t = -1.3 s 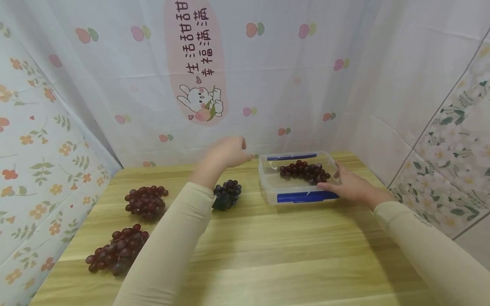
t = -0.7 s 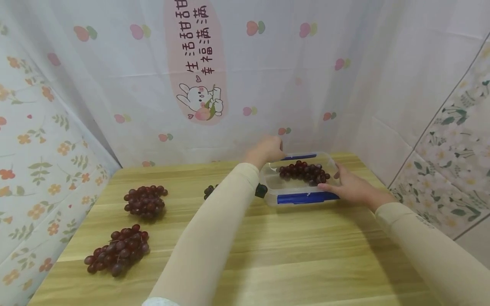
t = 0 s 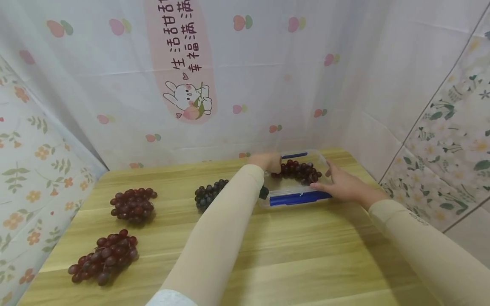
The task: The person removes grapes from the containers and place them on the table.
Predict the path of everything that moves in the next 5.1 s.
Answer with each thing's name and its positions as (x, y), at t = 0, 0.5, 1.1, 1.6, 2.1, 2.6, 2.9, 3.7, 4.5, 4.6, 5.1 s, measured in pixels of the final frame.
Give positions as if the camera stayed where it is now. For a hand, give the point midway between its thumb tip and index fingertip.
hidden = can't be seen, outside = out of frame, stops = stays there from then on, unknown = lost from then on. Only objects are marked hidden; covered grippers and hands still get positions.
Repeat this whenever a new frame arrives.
bunch of red grapes: (297, 171) (297, 172) (296, 173) (295, 169) (280, 158) (272, 156) (266, 154) (223, 171) (221, 234) (221, 239) (223, 240)
left hand: (278, 171) (280, 175) (282, 167) (291, 154) (290, 136) (282, 129) (270, 124) (221, 144) (217, 211) (217, 218) (216, 226)

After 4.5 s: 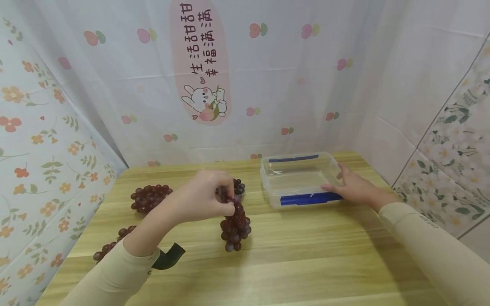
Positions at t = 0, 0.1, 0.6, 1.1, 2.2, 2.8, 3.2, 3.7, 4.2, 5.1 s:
bunch of red grapes: (235, 225) (235, 231) (237, 233) (236, 232) (237, 234) (237, 238) (231, 239) (231, 237) (230, 241) hidden
left hand: (231, 205) (232, 212) (230, 220) (224, 235) (245, 235) (237, 240) (230, 240) (240, 236) (243, 240) unknown

